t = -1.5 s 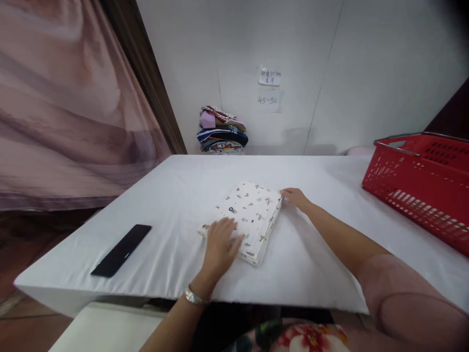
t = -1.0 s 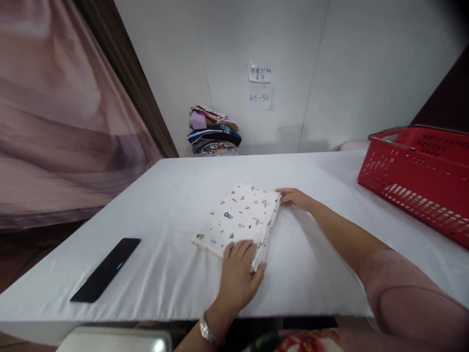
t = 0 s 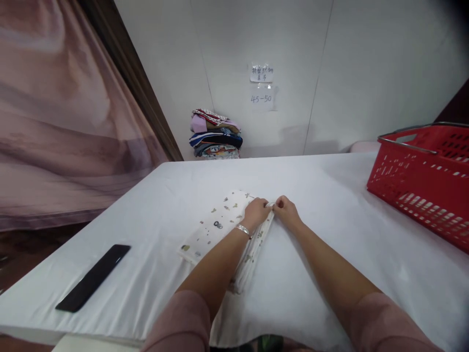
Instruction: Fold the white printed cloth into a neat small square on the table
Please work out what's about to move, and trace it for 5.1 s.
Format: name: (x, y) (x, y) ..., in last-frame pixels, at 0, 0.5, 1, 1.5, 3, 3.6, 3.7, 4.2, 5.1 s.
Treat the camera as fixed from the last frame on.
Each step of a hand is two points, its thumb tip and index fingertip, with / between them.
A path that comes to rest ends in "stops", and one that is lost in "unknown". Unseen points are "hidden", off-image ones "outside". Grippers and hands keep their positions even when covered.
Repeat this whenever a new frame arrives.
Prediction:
left hand: (271, 206)/(269, 207) (267, 208)/(270, 206) (267, 202)/(268, 204) (269, 201)/(269, 205) (267, 204)/(269, 206) (269, 204)/(270, 206) (269, 202)/(270, 205) (268, 204)/(269, 205) (258, 282)/(255, 256)
right hand: (275, 206)/(277, 206) (273, 206)/(275, 207) (274, 206)/(275, 207) (274, 204)/(274, 206) (274, 203)/(269, 201) stops

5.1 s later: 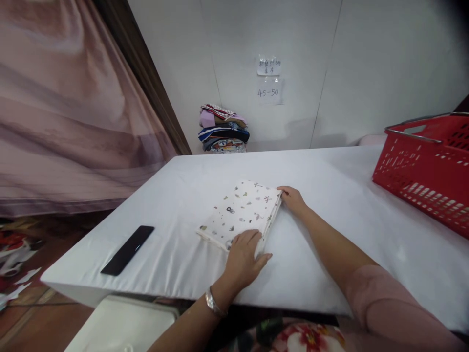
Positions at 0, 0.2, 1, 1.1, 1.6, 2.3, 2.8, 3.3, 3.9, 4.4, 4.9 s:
left hand: (267, 256)/(264, 235) (261, 262)/(260, 239) (264, 253)/(258, 235) (267, 249)/(258, 231) (270, 233)/(256, 221) (257, 232)/(255, 225) (249, 234)/(252, 224) (241, 229)/(246, 224) (253, 238)/(260, 233) (258, 244)/(262, 240) (259, 252)/(264, 233)
right hand: (284, 194)/(276, 190) (282, 190)/(276, 187) (270, 180)/(265, 176) (270, 180)/(266, 176) (268, 179)/(263, 176) (270, 179)/(266, 176) (269, 179)/(267, 177) (268, 185)/(263, 181) (280, 192)/(271, 190) (280, 195)/(272, 192) (271, 197)/(272, 193)

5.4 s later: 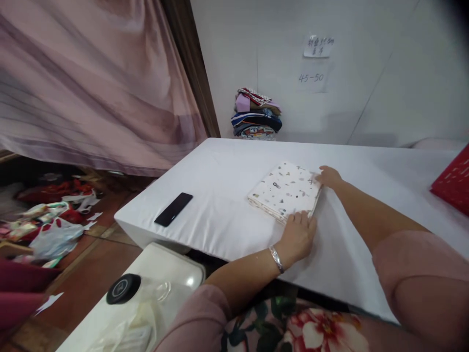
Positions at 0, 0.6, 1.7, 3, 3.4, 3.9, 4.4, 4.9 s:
white printed cloth: (287, 192) (289, 192) (283, 193) (283, 194) (282, 196) (276, 195) stops
left hand: (309, 234)/(312, 218) (258, 208)/(259, 193) (242, 199)/(247, 193) (267, 191)/(264, 186) (258, 186)/(255, 184) (258, 178)/(257, 173) (257, 215)/(261, 205) (270, 215)/(272, 210)
right hand: (314, 177)/(316, 171) (294, 219)/(288, 210) (293, 230)/(280, 219) (306, 185)/(310, 178) (313, 177)/(316, 174) (312, 201)/(317, 194) (308, 210)/(314, 202) (319, 215)/(315, 208)

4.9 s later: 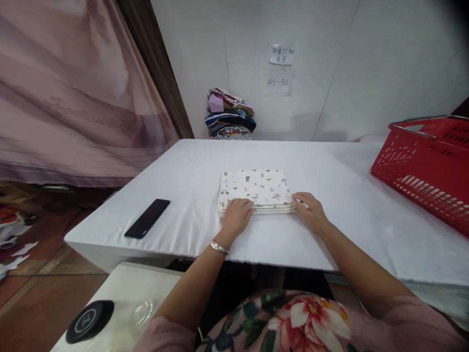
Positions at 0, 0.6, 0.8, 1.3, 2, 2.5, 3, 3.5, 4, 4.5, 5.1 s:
left hand: (253, 209)/(255, 204) (253, 206)/(255, 204) (254, 206)/(255, 204) (257, 208)/(256, 203) (285, 207)/(286, 208) (289, 205)/(291, 208) (290, 205)/(292, 207) (269, 208)/(271, 201) (258, 207)/(259, 205) (258, 206)/(258, 208) (260, 204)/(266, 204)

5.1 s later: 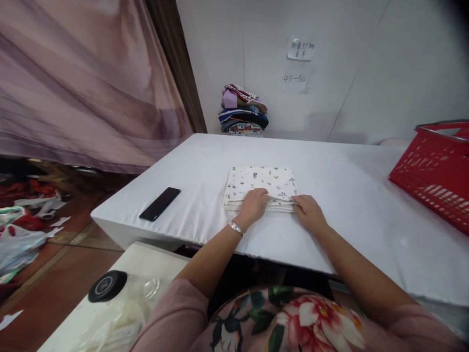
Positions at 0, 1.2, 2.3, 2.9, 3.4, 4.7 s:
left hand: (265, 200)/(270, 201) (291, 202)/(293, 204) (232, 206)/(236, 201) (231, 199)/(225, 206) (229, 201)/(223, 206) (234, 195)/(232, 188)

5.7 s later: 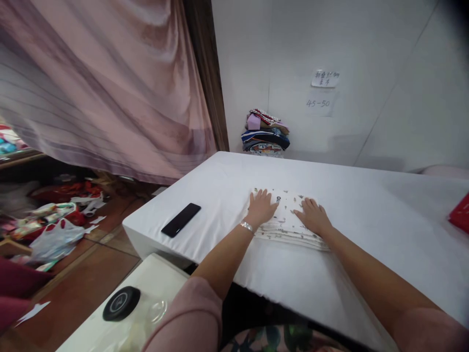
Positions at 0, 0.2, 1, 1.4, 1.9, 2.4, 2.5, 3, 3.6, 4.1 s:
white printed cloth: (287, 216) (285, 216) (286, 215) (286, 213) (292, 205) stops
left hand: (274, 205)/(269, 198) (271, 203)/(264, 195) (263, 201)/(257, 194) (259, 204)/(250, 205) (266, 196)/(256, 196) (287, 221)/(289, 212) (289, 222)/(290, 213) (328, 234)/(329, 227) (330, 233)/(327, 230) (292, 227)/(295, 220)
right hand: (295, 211)/(299, 205) (296, 211)/(299, 205) (302, 208)/(305, 200) (317, 220)/(325, 207) (326, 217)/(329, 210) (342, 231)/(340, 224) (341, 234)/(339, 226) (338, 236)/(335, 227) (338, 235)/(334, 224) (335, 241)/(324, 230)

